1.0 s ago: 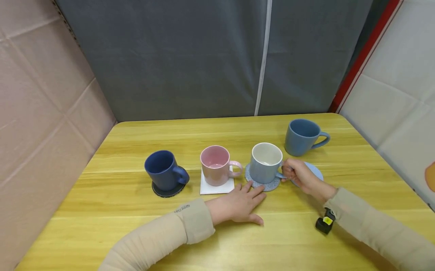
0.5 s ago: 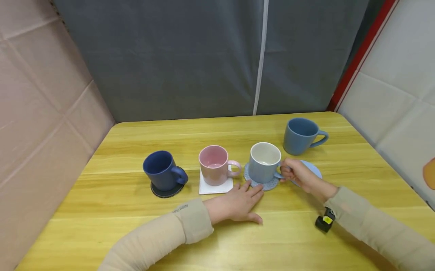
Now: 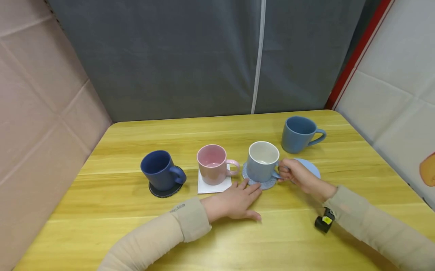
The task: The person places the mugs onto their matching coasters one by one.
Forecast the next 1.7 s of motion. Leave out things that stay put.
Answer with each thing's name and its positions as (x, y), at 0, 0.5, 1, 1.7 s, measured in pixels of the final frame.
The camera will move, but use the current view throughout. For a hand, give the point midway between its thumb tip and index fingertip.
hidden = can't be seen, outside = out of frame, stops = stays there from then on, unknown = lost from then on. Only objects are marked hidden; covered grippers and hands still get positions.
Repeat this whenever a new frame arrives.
right hand: (286, 169) (285, 170) (280, 168) (326, 125)

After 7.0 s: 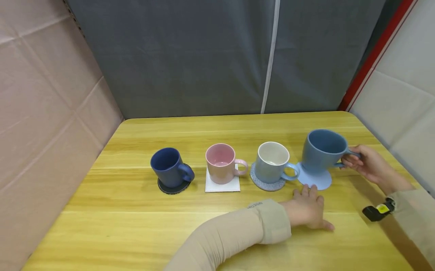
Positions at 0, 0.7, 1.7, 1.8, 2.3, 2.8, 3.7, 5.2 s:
large teal-blue mug: (324, 150) (323, 158) (323, 162) (323, 162) (323, 162) (324, 163) (325, 163) hidden
right hand: (357, 155) (357, 161) (357, 165) (357, 165) (357, 166) (357, 168) (358, 164) unknown

